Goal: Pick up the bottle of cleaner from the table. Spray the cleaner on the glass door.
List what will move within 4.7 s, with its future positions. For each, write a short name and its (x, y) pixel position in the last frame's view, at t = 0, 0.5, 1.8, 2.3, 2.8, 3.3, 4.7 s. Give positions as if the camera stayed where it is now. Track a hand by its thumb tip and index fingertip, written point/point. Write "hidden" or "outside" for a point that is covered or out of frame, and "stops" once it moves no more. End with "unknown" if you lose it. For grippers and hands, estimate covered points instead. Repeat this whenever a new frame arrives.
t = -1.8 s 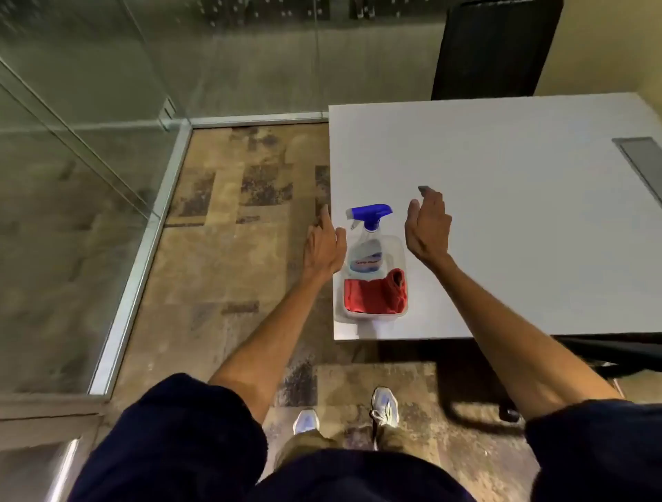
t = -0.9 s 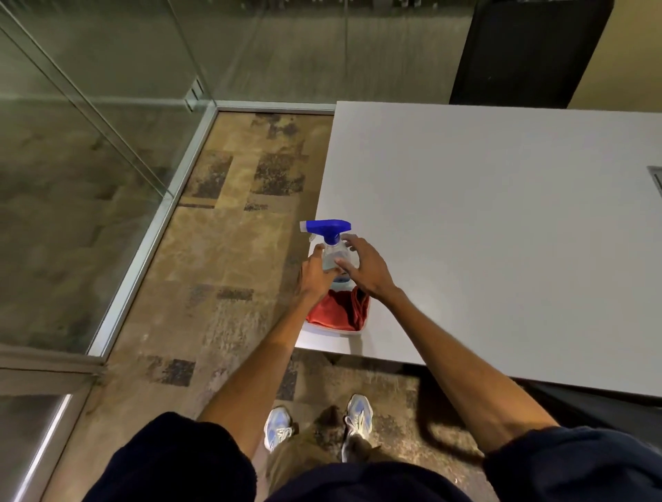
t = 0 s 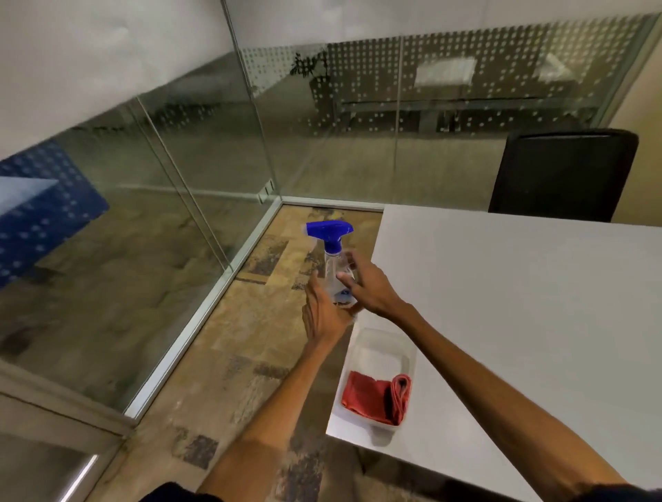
clear spray bottle with blue trigger head: (336, 267) (229, 240) outside outside outside hidden hidden
left hand: (361, 309)/(317, 275) (271, 280)/(222, 258) outside outside outside unknown
right hand: (335, 272)/(338, 257) (224, 244)/(232, 225) outside unknown

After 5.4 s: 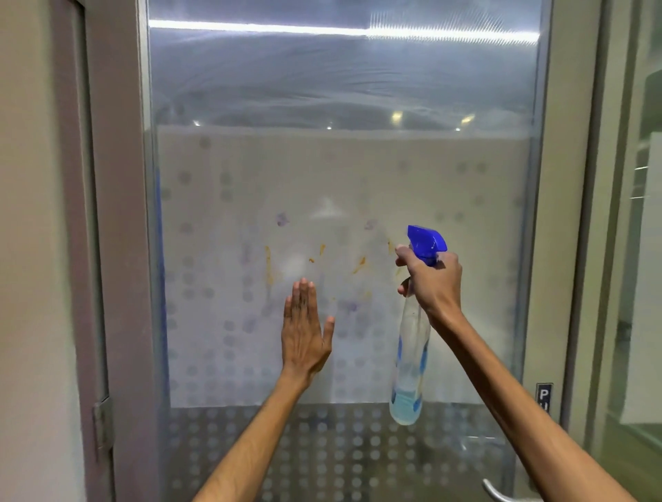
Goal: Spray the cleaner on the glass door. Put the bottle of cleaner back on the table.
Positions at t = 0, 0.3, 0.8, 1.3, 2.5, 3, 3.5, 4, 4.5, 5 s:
clear spray bottle with blue trigger head: (415, 328) (432, 322) (462, 359) (525, 431) outside hidden hidden hidden hidden hidden
left hand: (329, 314)/(307, 285) (332, 315)/(304, 284) (368, 334)/(339, 299) (500, 451)/(490, 414) outside unknown
right hand: (402, 248)/(402, 267) (432, 253)/(433, 273) (455, 282)/(454, 299) (494, 341)/(489, 348) outside unknown

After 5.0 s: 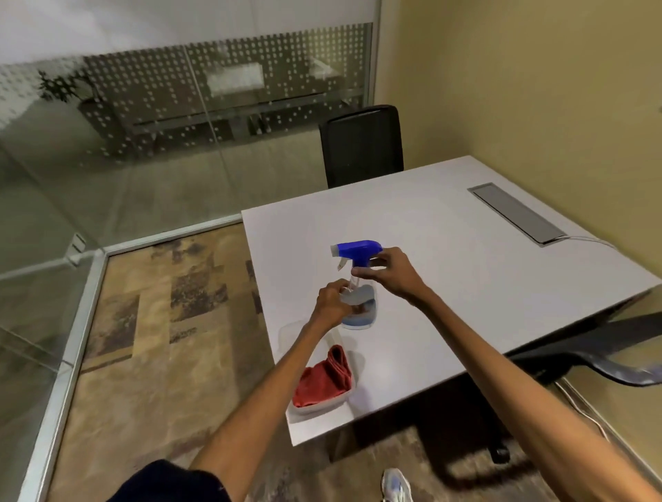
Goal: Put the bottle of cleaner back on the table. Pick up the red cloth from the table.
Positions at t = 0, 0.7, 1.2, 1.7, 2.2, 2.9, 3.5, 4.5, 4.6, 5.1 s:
clear spray bottle with blue trigger head: (359, 289) (377, 293) (373, 298) stops
red cloth: (324, 380) (324, 380) (324, 380) (324, 380) (324, 380) (322, 374) (310, 332) (288, 325) (277, 323) (192, 345)
left hand: (370, 304)/(353, 292) (380, 311)/(367, 296) (373, 317)/(355, 296) (314, 346)/(319, 325) (311, 374)/(296, 364) (302, 369)/(295, 366) (278, 347)/(276, 348) (264, 308)/(247, 300) (256, 304)/(239, 293) (168, 326)/(167, 311)
right hand: (354, 270)/(360, 261) (372, 288)/(376, 285) (371, 298)/(373, 282) (368, 313)/(374, 310) (327, 357)/(343, 351) (340, 360)/(343, 349) (342, 317)/(337, 310) (335, 319)/(315, 312) (327, 304)/(302, 312) (216, 319)/(202, 324)

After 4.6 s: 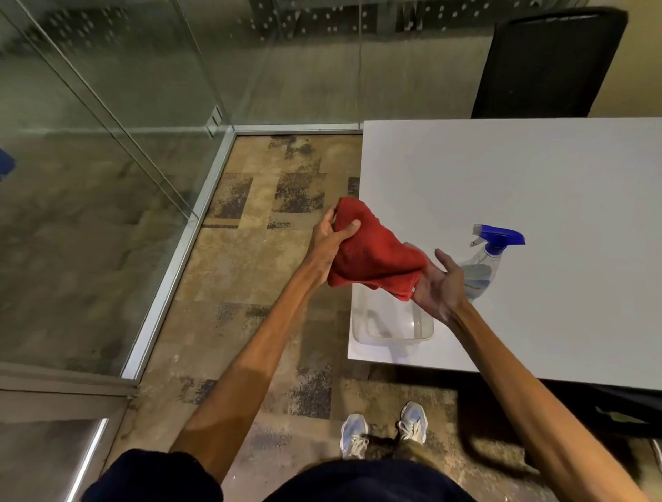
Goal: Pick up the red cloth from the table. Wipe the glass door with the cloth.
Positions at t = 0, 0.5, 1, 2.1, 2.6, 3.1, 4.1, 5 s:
red cloth: (374, 252) (298, 243) (200, 265) outside hidden hidden hidden hidden
left hand: (361, 226)/(347, 208) (281, 218)/(284, 203) (146, 277)/(135, 272) outside unknown
right hand: (431, 251)/(401, 250) (323, 227)/(307, 226) (199, 217)/(213, 221) outside unknown

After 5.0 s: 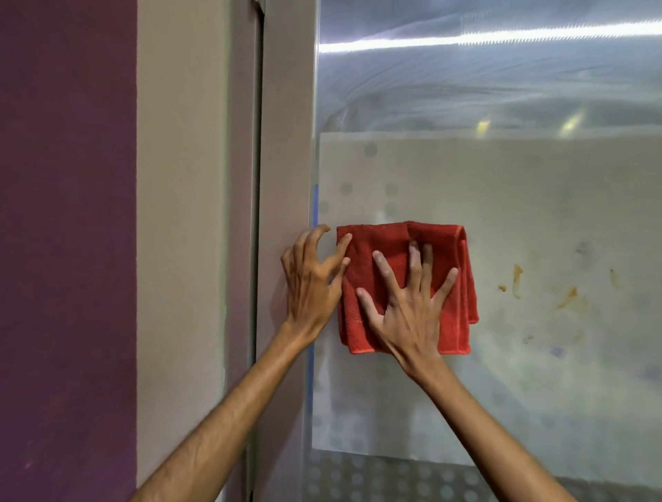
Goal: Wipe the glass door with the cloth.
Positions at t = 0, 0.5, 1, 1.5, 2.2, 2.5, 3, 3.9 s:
red cloth: (407, 288) (407, 219) (410, 316) (452, 218) (450, 319) (509, 246) (502, 316) (523, 300)
left hand: (342, 259)/(343, 234) (298, 267)/(286, 237) (301, 283)/(286, 255) (326, 269)/(316, 238) (355, 295)/(340, 263) (379, 270)/(361, 236) (393, 272)/(376, 240) (423, 281)/(404, 247)
right hand: (363, 290)/(379, 253) (353, 206)/(386, 169) (363, 320)/(381, 281) (396, 208)/(438, 174) (412, 324)/(425, 283) (458, 240)/(491, 208) (459, 324)/(473, 281) (483, 309)/(490, 269)

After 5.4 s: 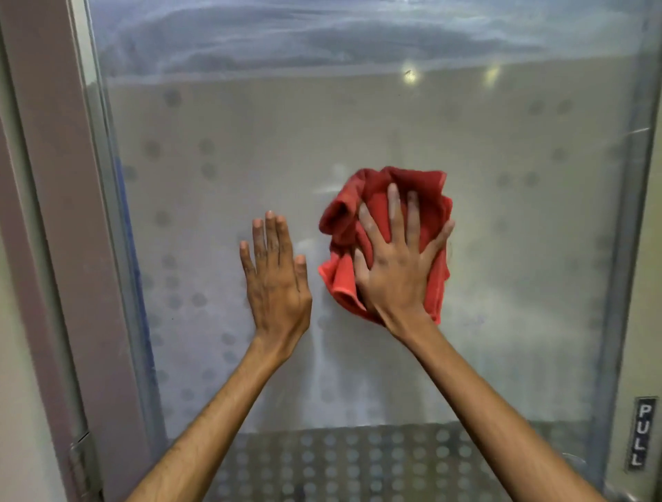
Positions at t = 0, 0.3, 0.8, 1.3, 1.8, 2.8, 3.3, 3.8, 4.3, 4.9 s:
red cloth: (388, 243) (368, 201) (404, 279) (420, 248) (507, 213) (608, 271) (587, 124) (351, 126) (179, 134) (175, 273)
left hand: (294, 253)/(272, 218) (291, 256)/(270, 222) (297, 259)/(275, 226) (338, 264)/(325, 227) (353, 266)/(339, 227) (401, 275)/(375, 237) (327, 230)/(294, 187) (206, 230)/(164, 192) (110, 261)/(83, 227) (107, 321)/(92, 290)
right hand: (355, 246)/(361, 203) (334, 217)/(344, 167) (374, 279)/(381, 242) (388, 254)/(401, 218) (464, 202)/(495, 173) (571, 262)/(588, 236) (523, 114)/(590, 67) (294, 119)/(321, 67) (122, 138)/(128, 87) (139, 283)/(136, 239)

